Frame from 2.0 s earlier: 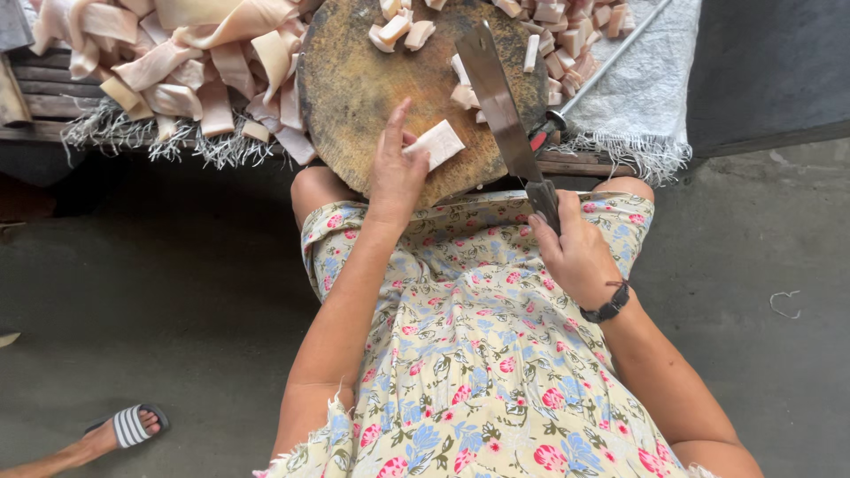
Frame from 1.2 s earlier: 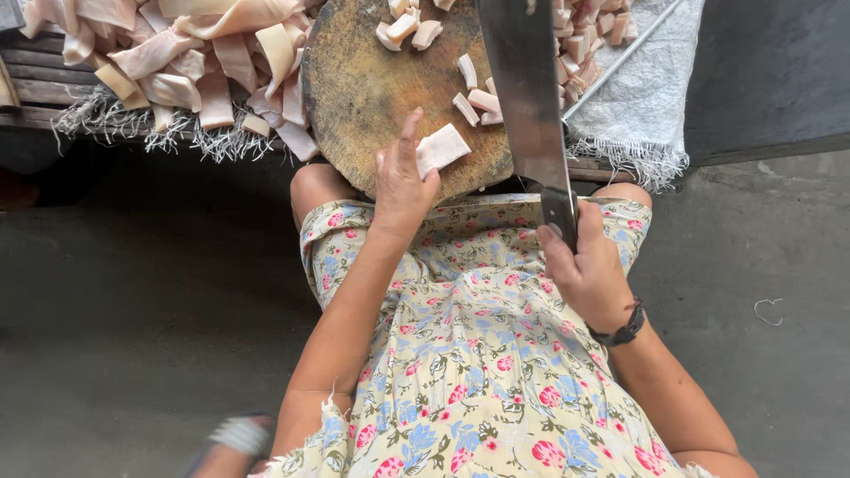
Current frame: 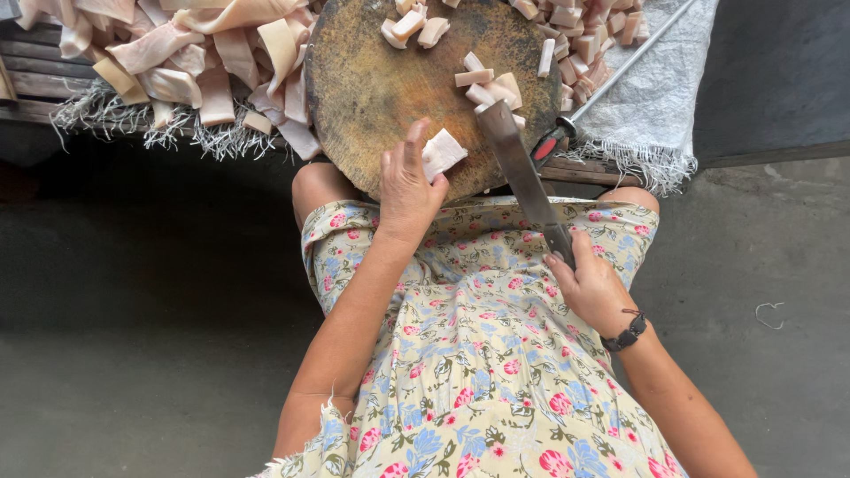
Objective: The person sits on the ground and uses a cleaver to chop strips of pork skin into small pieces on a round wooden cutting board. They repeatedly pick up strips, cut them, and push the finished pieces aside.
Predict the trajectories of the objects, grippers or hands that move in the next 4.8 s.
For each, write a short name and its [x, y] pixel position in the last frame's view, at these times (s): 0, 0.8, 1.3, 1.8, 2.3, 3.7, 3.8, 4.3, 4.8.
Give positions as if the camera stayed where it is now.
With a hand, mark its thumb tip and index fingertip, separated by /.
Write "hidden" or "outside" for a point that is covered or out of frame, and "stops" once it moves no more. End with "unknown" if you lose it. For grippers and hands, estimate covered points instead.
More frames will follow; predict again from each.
steel cleaver with black handle: [522, 177] [493, 161] [473, 179] [487, 197] [488, 135] [518, 151] [505, 167] [532, 140] outside
short pale pork skin strip: [441, 154] [440, 158] [439, 162] [435, 157] [436, 153] [437, 132] [440, 131] [435, 115] hidden
bunch of chopped pork skin pieces: [490, 90] [490, 90] [490, 90] [490, 90] [490, 90] [490, 90] [490, 90] [490, 90] [558, 6]
left hand: [436, 178]/[421, 119] [443, 176]/[426, 113] [425, 181]/[395, 123] [440, 172]/[426, 139] [448, 176]/[423, 124] [434, 143]/[437, 119] [430, 138]/[433, 115] [447, 128]/[437, 82] [585, 58]/outside
right hand: [550, 261]/[566, 245] [525, 243]/[534, 237] [505, 255]/[520, 236] [525, 280]/[538, 263] [519, 237]/[535, 212] [554, 254]/[564, 228] [549, 262]/[557, 237] [564, 245]/[574, 215] [676, 67]/[707, 30]

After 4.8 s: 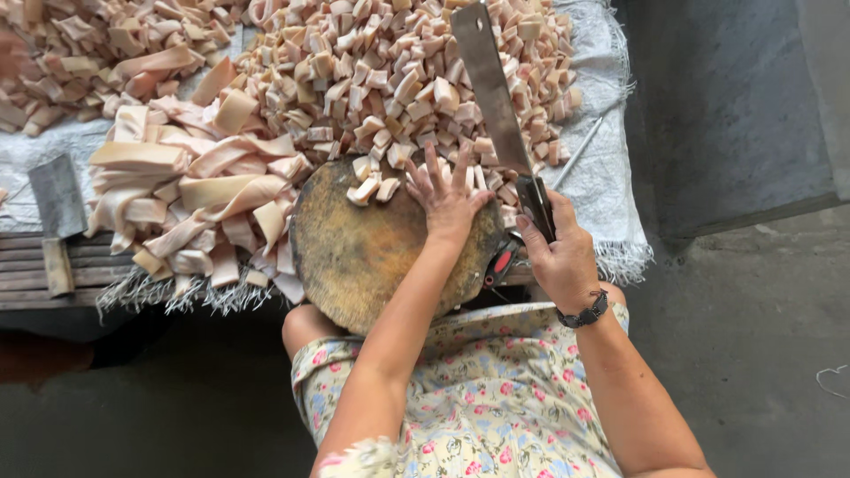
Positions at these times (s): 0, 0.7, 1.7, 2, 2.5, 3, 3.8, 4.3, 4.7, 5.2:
steel cleaver with black handle: [499, 113] [548, 39] [359, 115] [355, 108] [375, 139] [402, 246] [467, 262] [461, 274] [457, 281] [464, 252]
pale pork skin strip: hidden hidden hidden hidden hidden [299, 210] [423, 261] [417, 269] [419, 266] [411, 276]
left hand: [492, 197]/[469, 146] [478, 75]/[483, 36] [248, 151]/[240, 110] [248, 131]/[221, 99] [253, 156]/[249, 142] [291, 215]/[286, 198] [405, 274]/[406, 264] [397, 285]/[395, 273] stops
right hand: [522, 222]/[536, 193] [533, 153]/[549, 138] [404, 229]/[409, 204] [397, 221]/[403, 199] [421, 245]/[424, 219] [446, 330]/[450, 311] [498, 344]/[506, 324] [500, 351]/[514, 339] [490, 351]/[502, 330] [491, 354]/[499, 336]

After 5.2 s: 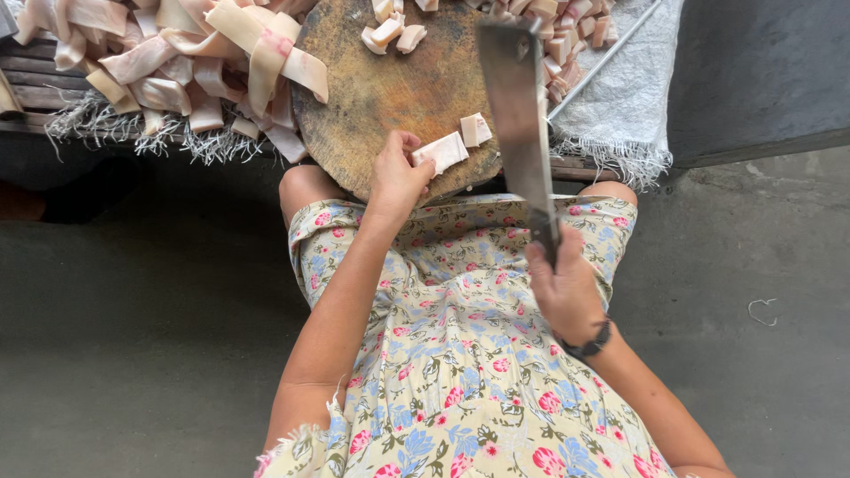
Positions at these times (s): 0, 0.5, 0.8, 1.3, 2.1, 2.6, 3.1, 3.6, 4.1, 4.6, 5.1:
steel cleaver with black handle: [522, 126] [501, 134] [487, 150] [462, 175] [476, 124] [465, 166] [497, 152] [450, 178] [461, 189] [439, 150] [460, 113]
pale pork skin strip: [440, 153] [440, 149] [434, 154] [431, 154] [425, 149] [423, 149] [438, 116] [426, 152] [427, 151] [423, 139] hidden
left hand: [430, 162]/[415, 146] [432, 155]/[413, 147] [428, 153]/[411, 145] [428, 167]/[408, 160] [415, 161]/[402, 145] [422, 162]/[409, 148] [434, 115]/[429, 102] [390, 148]/[381, 121] [429, 162]/[410, 144] [430, 163]/[411, 139] [364, 111]/[345, 63]
right hand: [530, 247]/[540, 230] [520, 248]/[533, 231] [528, 246]/[536, 231] [496, 248]/[511, 228] [510, 241]/[523, 219] [507, 244]/[510, 247] [528, 243]/[528, 241] [498, 253]/[514, 239] [509, 268]/[522, 245] [477, 225]/[496, 210] [509, 209]/[519, 193]

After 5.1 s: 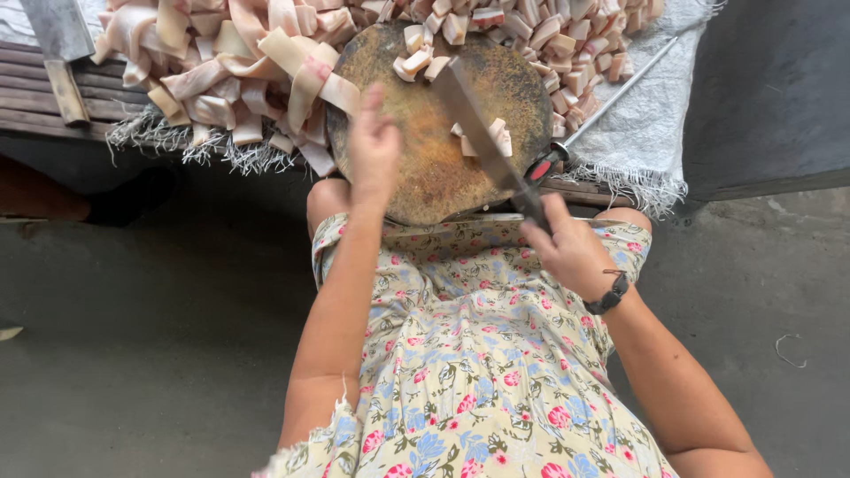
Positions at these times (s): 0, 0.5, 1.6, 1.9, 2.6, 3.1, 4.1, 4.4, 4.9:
steel cleaver with black handle: [481, 135] [523, 70] [506, 179] [524, 168] [539, 169] [511, 179] [497, 192] [516, 179] [495, 201]
pink-marked pork skin strip: [312, 70] [316, 64] [447, 97] [447, 97] [477, 156] [469, 173] [452, 178] [447, 178] [440, 184]
long curled pork skin strip: [304, 93] [305, 88] [393, 141] [342, 92] [333, 84] stops
left hand: [390, 132]/[375, 88] [362, 84]/[354, 102] [361, 159]/[361, 157] [323, 69]/[329, 39] [469, 150]/[471, 154] [439, 192]/[443, 169] [430, 192]/[434, 182] [423, 192]/[425, 183] [421, 195]/[425, 185]
right hand: [525, 226]/[535, 212] [548, 151]/[565, 140] [538, 260]/[543, 256] [539, 256]/[545, 254] [551, 255]/[554, 246] [536, 261]/[546, 242] [527, 274]/[540, 259] [547, 256]/[548, 258] [532, 269]/[545, 256]

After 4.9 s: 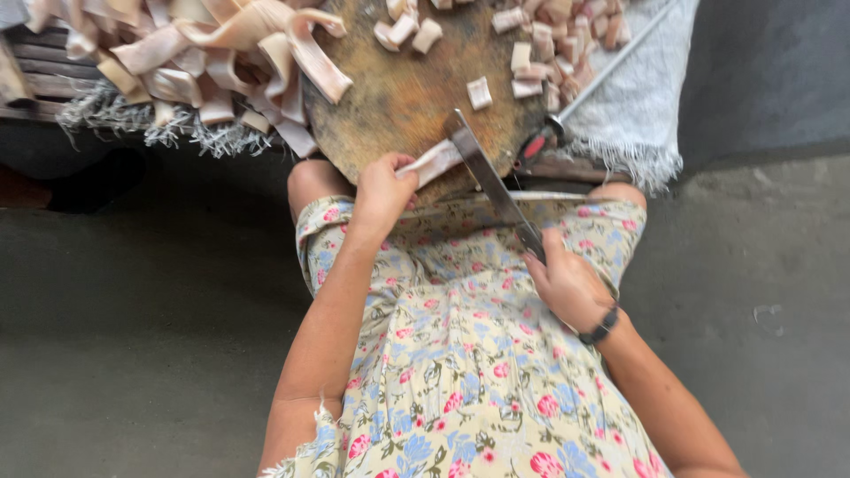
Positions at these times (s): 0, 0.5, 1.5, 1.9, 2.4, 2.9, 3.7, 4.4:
steel cleaver with black handle: [489, 179] [488, 174] [484, 148] [490, 144] [457, 180] [461, 154] [524, 121] [494, 161]
long curled pork skin strip: [312, 56] [312, 56] [312, 56] [312, 56] [312, 56] [313, 53] [471, 84] [436, 146]
left hand: [412, 174]/[416, 163] [424, 165]/[423, 153] [428, 163]/[410, 155] [417, 161]/[408, 151] [421, 171]/[409, 160] [349, 78]/[306, 61] [449, 86]/[457, 88] [406, 158]/[402, 161]
right hand: [528, 249]/[540, 235] [523, 249]/[540, 236] [519, 252]/[532, 235] [529, 248]/[538, 231] [499, 257]/[513, 241] [510, 243]/[523, 228] [540, 207]/[547, 206] [525, 235]/[540, 224]

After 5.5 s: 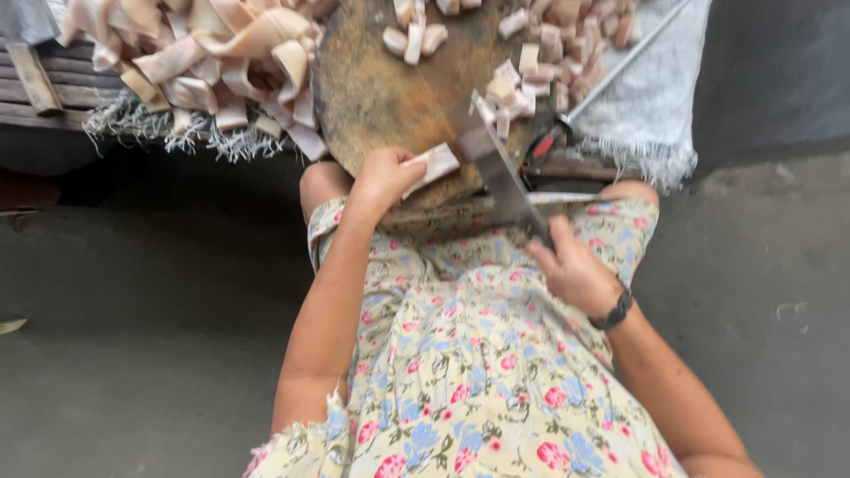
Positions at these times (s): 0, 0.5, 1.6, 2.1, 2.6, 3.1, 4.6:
steel cleaver with black handle: [495, 170] [484, 179] [481, 160] [465, 170] [498, 140] [493, 121] [573, 35]
long curled pork skin strip: [430, 167] [438, 162] [432, 157] [432, 157] [439, 148] [434, 151] hidden
left hand: [420, 172]/[417, 172] [418, 169]/[406, 157] [420, 165]/[410, 153] [419, 169]/[407, 155] [453, 165]/[419, 135] [417, 173]/[399, 139] [506, 133]/[494, 84]
right hand: [526, 252]/[537, 244] [520, 245]/[538, 236] [520, 246]/[535, 239] [507, 251]/[522, 237] [526, 239]/[540, 225] [514, 241]/[529, 224] [575, 163]/[591, 146]

